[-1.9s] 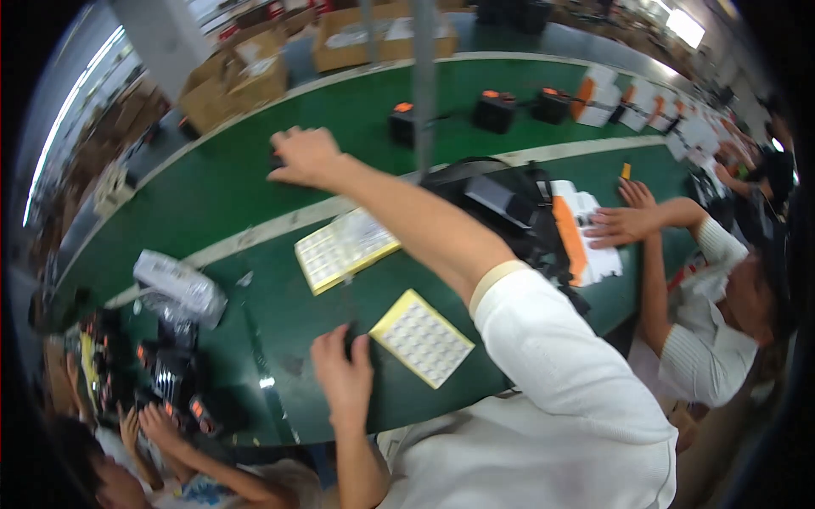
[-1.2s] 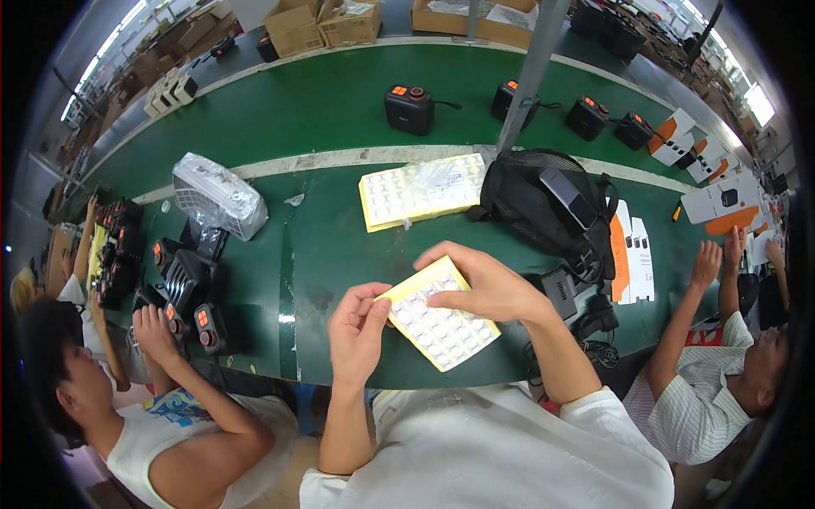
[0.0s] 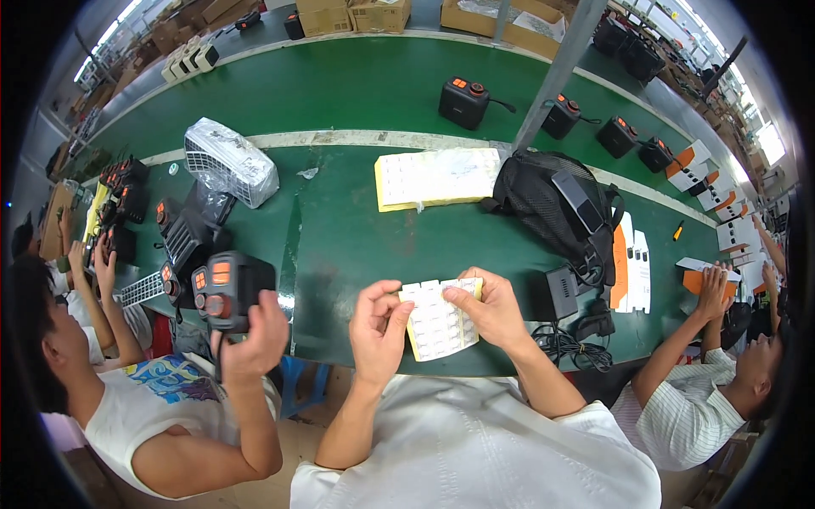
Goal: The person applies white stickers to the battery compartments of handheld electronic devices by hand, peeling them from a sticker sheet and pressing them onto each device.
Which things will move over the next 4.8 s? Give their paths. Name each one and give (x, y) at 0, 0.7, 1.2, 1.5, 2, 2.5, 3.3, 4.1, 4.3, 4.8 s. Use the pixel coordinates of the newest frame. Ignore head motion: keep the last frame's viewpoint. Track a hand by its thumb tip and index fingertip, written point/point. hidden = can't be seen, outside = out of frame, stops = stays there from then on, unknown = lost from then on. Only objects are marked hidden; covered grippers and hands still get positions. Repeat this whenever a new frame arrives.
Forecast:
yellow-backed sticker sheet: (441, 317) (464, 303) (464, 303) (464, 303) (464, 303) (464, 303) (464, 303) (473, 300) (470, 324) (469, 344)
black speaker with orange buttons: (234, 291) (234, 291) (337, 290) (339, 280) (439, 287) (446, 284) (431, 237) (432, 101) stops
black speaker with orange buttons: hidden (216, 292) (216, 292) (216, 292) (216, 292) (216, 292) (216, 292) (216, 292) (216, 292) (246, 282)
small white sticker: hidden (408, 368) (294, 309) (300, 296) (421, 300) (430, 300) (400, 266) hidden hidden hidden
left hand: (410, 298)/(407, 298) (395, 365)/(390, 363) (274, 320)/(280, 316) (287, 296)/(294, 286) (415, 299)/(412, 296) (424, 299)/(418, 298) (394, 259)/(393, 245) (446, 292)/(446, 277) (451, 298)/(450, 282) (463, 331)/(462, 311)
right hand: (443, 292)/(452, 300) (361, 276)/(398, 222) (350, 281)/(361, 259) (349, 267)/(356, 235) (476, 235)/(427, 232) (481, 236)/(435, 228) (452, 193)/(429, 173) (339, 138)/(350, 109) (206, 283)/(249, 251) (235, 268)/(248, 268)

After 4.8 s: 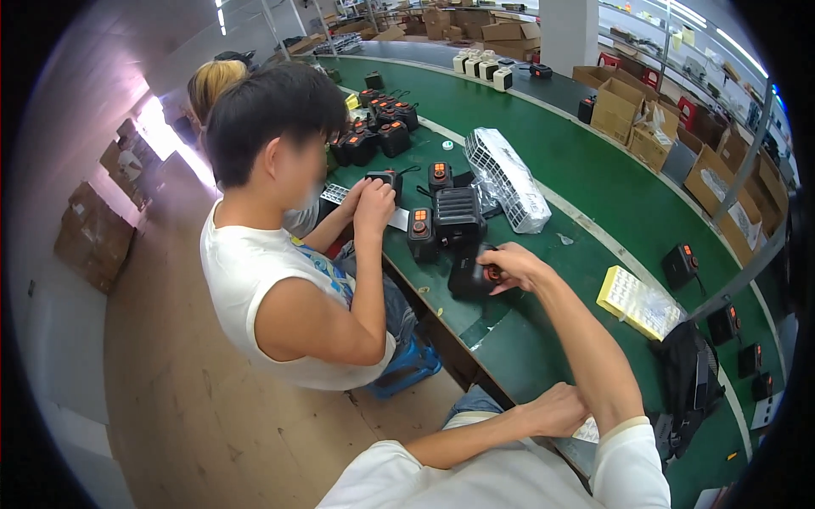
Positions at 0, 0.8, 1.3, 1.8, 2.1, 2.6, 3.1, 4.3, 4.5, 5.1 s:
yellow-backed sticker sheet: (587, 426) (648, 401) (648, 401) (648, 401) (648, 401) (611, 412) (608, 409) (633, 417) stops
black speaker with orange buttons: (475, 274) (617, 372) (621, 372) (620, 371) (637, 348) (664, 257) (662, 253) (692, 273) stops
black speaker with orange buttons: hidden hidden hidden hidden hidden (418, 231) (418, 231) (651, 252) (644, 350) (642, 380)
small white sticker: hidden (607, 374) (611, 377) (602, 375) (604, 356) hidden hidden hidden hidden hidden
small white sticker: hidden hidden hidden hidden hidden hidden hidden (600, 343) (652, 276) (618, 373)
left hand: (586, 417)/(596, 402) (603, 368)/(598, 366) (608, 371)/(604, 368) (602, 375)/(596, 364) (607, 350)/(601, 349) (601, 395)/(608, 385) (607, 388)/(607, 384) (609, 387)/(609, 347) (625, 369)/(651, 280) (612, 366)/(611, 365)
right hand: (477, 258)/(481, 266) (659, 338)/(617, 327) (663, 339)/(620, 326) (659, 344)/(624, 326) (667, 317)/(635, 300) (653, 232)/(670, 235) (649, 228)/(669, 223) (666, 251)/(642, 241) (676, 326)/(643, 319) (670, 357)/(638, 340)

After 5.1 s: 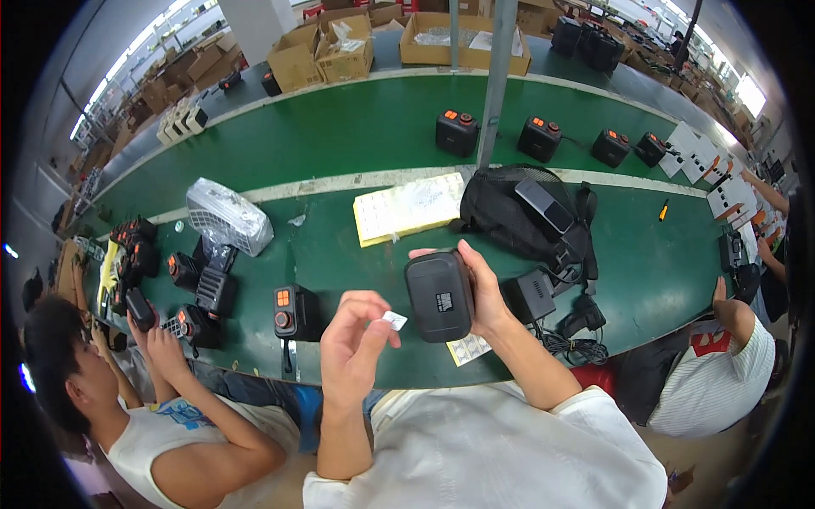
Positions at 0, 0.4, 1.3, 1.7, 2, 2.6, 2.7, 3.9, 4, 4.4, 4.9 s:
yellow-backed sticker sheet: (469, 345) (469, 345) (469, 345) (469, 345) (469, 345) (479, 323) (473, 322) (464, 349) stops
black speaker with orange buttons: (441, 295) (433, 303) (429, 306) (430, 307) (429, 308) (406, 129) (408, 132) (455, 122) stops
black speaker with orange buttons: (297, 312) (297, 312) (297, 312) (297, 312) (297, 312) (297, 312) (297, 312) (336, 289) (367, 283) (444, 312) (440, 314)
small white sticker: (395, 319) (411, 331) (407, 329) (408, 330) (413, 336) hidden hidden hidden hidden hidden hidden
small white sticker: hidden hidden hidden hidden hidden hidden hidden (316, 361) (311, 363) (422, 339) (424, 336)
left hand: (378, 322)/(380, 319) (403, 329)/(400, 330) (401, 328)/(392, 329) (404, 329)/(394, 330) (407, 332)/(392, 330) (472, 293)/(461, 284) (470, 295)/(461, 288) (314, 370)/(305, 369) (310, 367)/(303, 367) (412, 343)/(405, 338) (411, 342)/(405, 336)
right hand: (467, 238)/(418, 253) (449, 242)/(409, 260) (440, 253)/(408, 261) (442, 254)/(410, 261) (438, 258)/(412, 258) (383, 130)/(400, 110) (388, 130)/(402, 109) (343, 279)/(341, 258) (385, 265)/(365, 254) (455, 257)/(414, 272) (450, 262)/(411, 276)

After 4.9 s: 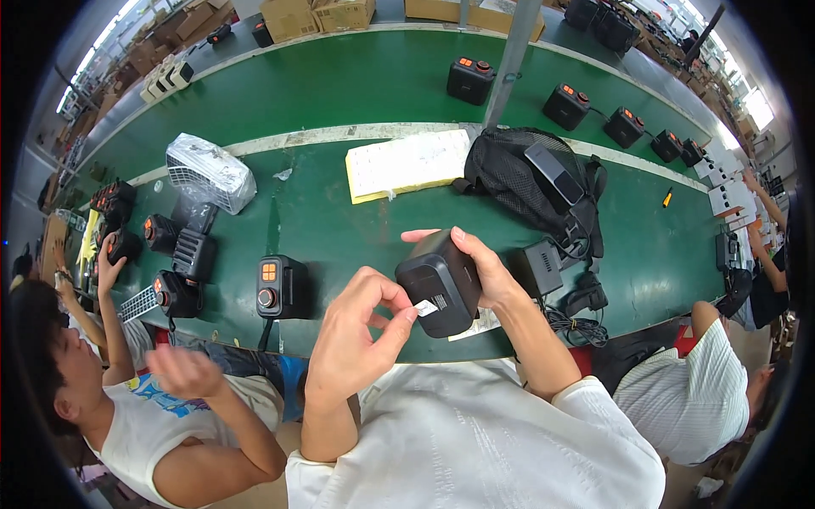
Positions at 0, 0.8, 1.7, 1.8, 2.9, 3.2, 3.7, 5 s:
yellow-backed sticker sheet: (476, 323) (476, 323) (476, 323) (476, 323) (476, 323) (476, 323) (476, 323) (423, 304)
black speaker with orange buttons: (439, 282) (451, 306) (446, 284) (446, 284) (444, 285) (446, 284) (380, 98) (434, 86)
small white sticker: (424, 308) (401, 273) (427, 304) (427, 304) (425, 304) (421, 305) hidden hidden
left hand: (409, 314)/(403, 307) (393, 272)/(393, 273) (420, 306)/(414, 305) (420, 306)/(413, 305) (416, 304)/(408, 307) (419, 305)/(407, 307) (439, 269)/(428, 257) (395, 286)/(394, 286)
right hand: (455, 225)/(409, 238) (490, 263)/(422, 257) (485, 233)/(429, 234) (485, 233)/(429, 234) (483, 237)/(430, 233) (485, 244)/(435, 230) (361, 90)/(388, 69) (425, 281)/(424, 278)

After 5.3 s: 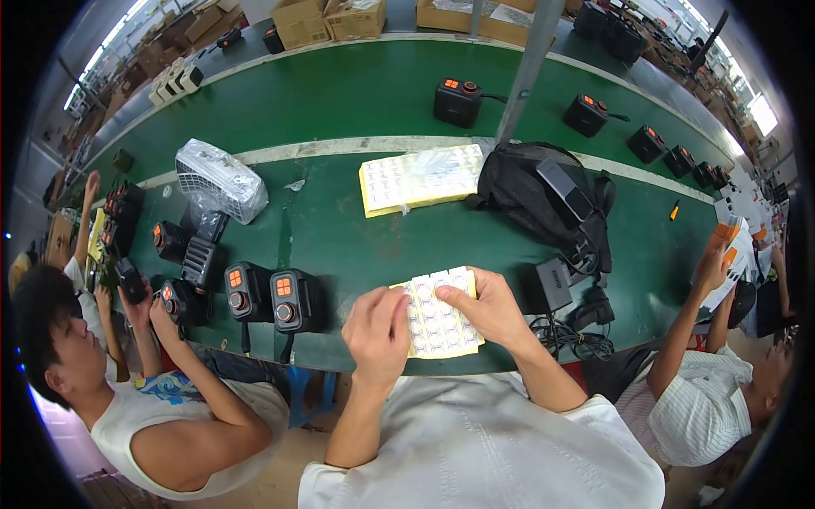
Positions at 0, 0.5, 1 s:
black speaker with orange buttons: (297, 300) (297, 300) (314, 295)
small white sticker: hidden (362, 329) (316, 351)
left hand: (403, 300)/(397, 290) (349, 328)/(348, 322) (301, 347)/(283, 328)
right hand: (437, 290)/(434, 287) (411, 272)/(441, 218) (294, 292)/(326, 248)

